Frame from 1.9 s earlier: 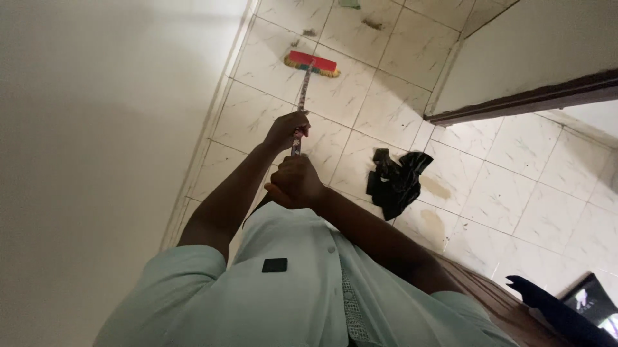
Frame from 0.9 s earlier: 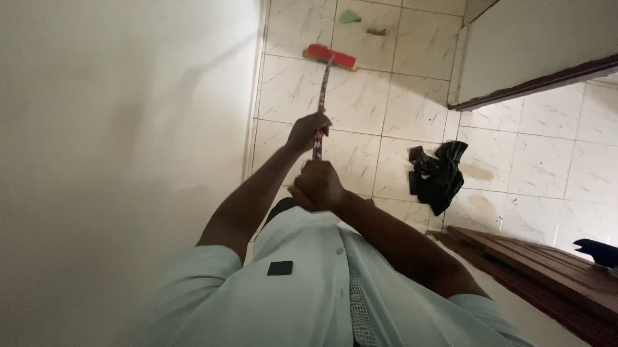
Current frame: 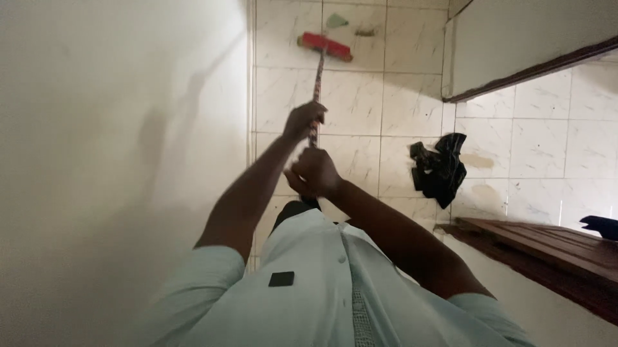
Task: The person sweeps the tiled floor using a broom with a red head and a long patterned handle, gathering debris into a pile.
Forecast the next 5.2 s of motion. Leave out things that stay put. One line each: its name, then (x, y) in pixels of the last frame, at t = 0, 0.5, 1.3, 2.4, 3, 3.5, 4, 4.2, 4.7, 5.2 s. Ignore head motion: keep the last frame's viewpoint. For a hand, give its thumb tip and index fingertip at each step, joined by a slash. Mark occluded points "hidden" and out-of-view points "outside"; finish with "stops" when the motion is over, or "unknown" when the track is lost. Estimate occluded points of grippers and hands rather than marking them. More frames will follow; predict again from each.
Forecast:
broom with red head and patterned handle: (317, 89) (323, 101) (341, 38) outside outside outside outside outside outside outside
pale green scrap: (336, 21) (336, 21) (336, 21) (336, 21) (336, 21) (336, 21) (336, 21) (336, 21) outside outside
left hand: (319, 113)/(325, 112) (325, 129)/(324, 138) (336, 80)/(338, 82) (326, 45)/(328, 43) (327, 22)/(334, 1) (315, 23)/(325, 15) (309, 21)/(311, 12) (306, 18)/(310, 17) outside (329, 23)/(333, 20)
right hand: (288, 173)/(305, 178) (297, 194)/(313, 197) (314, 113)/(330, 118) (312, 59)/(326, 62) (308, 28)/(320, 34) (287, 38)/(302, 42) (276, 24)/(291, 32) (270, 22)/(286, 30) outside (296, 15)/(308, 22)

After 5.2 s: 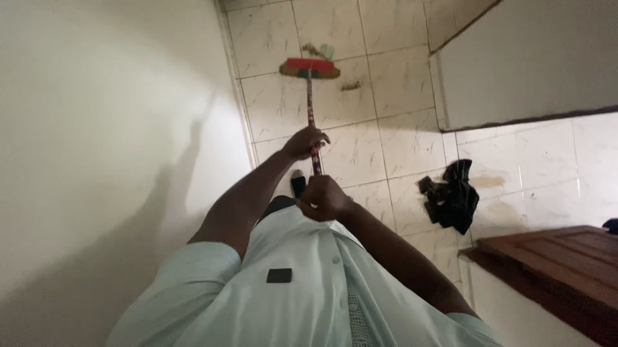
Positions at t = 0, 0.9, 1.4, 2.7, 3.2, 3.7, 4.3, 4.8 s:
broom with red head and patterned handle: (311, 111) (378, 157) (379, 144) (427, 153) (438, 150) (461, 113) (475, 102) (480, 86)
elongated brown dust clump: (351, 87) (351, 87) hidden (425, 105) (370, 59) (370, 59) (370, 59) hidden
left hand: (324, 145)/(328, 143) (387, 187)/(394, 182) (381, 169)/(388, 166) (431, 178)/(426, 175) (438, 183)/(434, 179) (456, 150)/(466, 133) (466, 147)/(471, 142) (464, 130)/(468, 125)
right hand: (302, 204)/(314, 207) (392, 249)/(405, 255) (382, 231)/(396, 236) (431, 245)/(447, 252) (446, 239)/(465, 246) (467, 210)/(487, 215) (521, 179)/(545, 189) (508, 177)/(526, 183)

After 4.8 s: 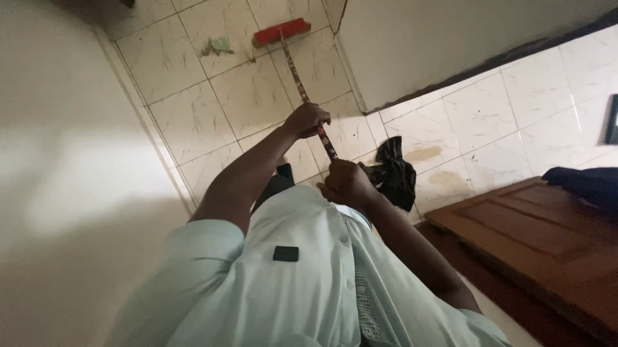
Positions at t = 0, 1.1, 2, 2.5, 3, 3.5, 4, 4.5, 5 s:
broom with red head and patterned handle: (300, 89) (361, 87) (335, 90) (301, 53) (299, 80) (266, 63) (247, 76) (216, 50) (198, 64)
left hand: (323, 127)/(326, 122) (378, 117)/(381, 117) (350, 123)/(353, 117) (319, 88)/(321, 84) (327, 114)/(327, 108) (293, 99)/(291, 98) (279, 111)/(275, 110) (248, 84)/(245, 86) (235, 100)/(240, 87)
right hand: (321, 186)/(339, 189) (402, 173)/(417, 171) (367, 176)/(386, 174) (321, 145)/(338, 141) (339, 164)/(360, 158) (297, 159)/(317, 154) (270, 165)/(289, 160) (222, 135)/(242, 135) (207, 154)/(226, 150)

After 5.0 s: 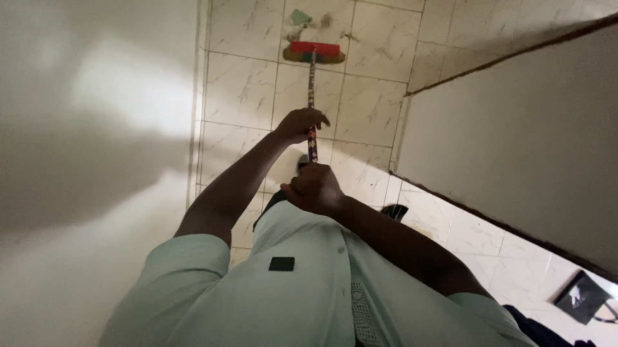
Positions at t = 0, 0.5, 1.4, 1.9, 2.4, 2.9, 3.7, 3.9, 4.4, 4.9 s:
broom with red head and patterned handle: (312, 96) (306, 67) (323, 72) (352, 86) (364, 69) (391, 48) (328, 158) (302, 198) (266, 268) (236, 249)
pale green scrap: (300, 16) outside (302, 4) stops
left hand: (313, 130)/(326, 125) (306, 100)/(321, 93) (324, 105)/(327, 104) (358, 126)/(355, 124) (359, 105)/(361, 104) (389, 84)/(388, 86) (345, 154)/(344, 143) (325, 182)/(324, 173) (296, 214)/(287, 207) (257, 197)/(250, 196)
right hand: (284, 190)/(302, 195) (273, 159)/(289, 162) (295, 155)/(310, 159) (340, 173)/(354, 179) (347, 151)/(365, 159) (392, 126)/(415, 133) (431, 234)/(445, 213) (406, 296)/(420, 269) outside/(363, 333) (287, 262)/(298, 247)

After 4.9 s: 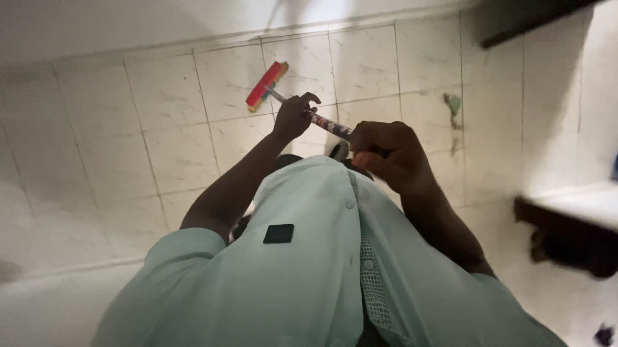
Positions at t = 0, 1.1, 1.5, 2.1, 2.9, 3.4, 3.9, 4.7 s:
broom with red head and patterned handle: (288, 103) (197, 63) (216, 42) (258, 24) (350, 32) (359, 33) (387, 35) (400, 36)
left hand: (315, 110)/(316, 103) (219, 68)/(216, 61) (261, 49)/(261, 45) (308, 49)/(308, 48) (373, 57)/(374, 53) (372, 57)/(374, 55) (395, 62)/(396, 60) (409, 61)/(408, 58)
right hand: (359, 157)/(366, 163) (239, 20)/(264, 44) (284, 10)/(304, 18) outside outside/(508, 21) (506, 5)/(515, 28) (541, 11)/(536, 29) (543, 32)/(544, 58)

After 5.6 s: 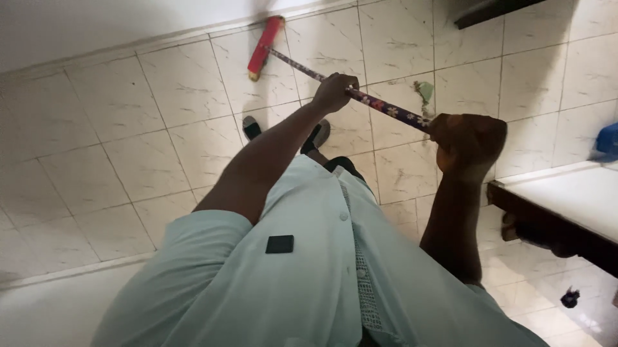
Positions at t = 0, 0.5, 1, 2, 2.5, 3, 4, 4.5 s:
broom with red head and patterned handle: (326, 82) (320, 82) (352, 81) (323, 98) (295, 106) (350, 109) (369, 114) (363, 96)
left hand: (352, 92)/(354, 90) (341, 92)/(344, 90) (366, 91)/(367, 90) (342, 109)/(343, 105) (320, 111)/(321, 108) (366, 114)/(370, 112) (373, 121)/(377, 119) (361, 110)/(363, 108)
right hand: (456, 120)/(467, 150) (443, 120)/(440, 139) (494, 139)/(486, 156) (399, 164)/(397, 182) (381, 186)/(374, 187) (443, 184)/(451, 209) (511, 183)/(506, 201) (454, 194)/(454, 201)

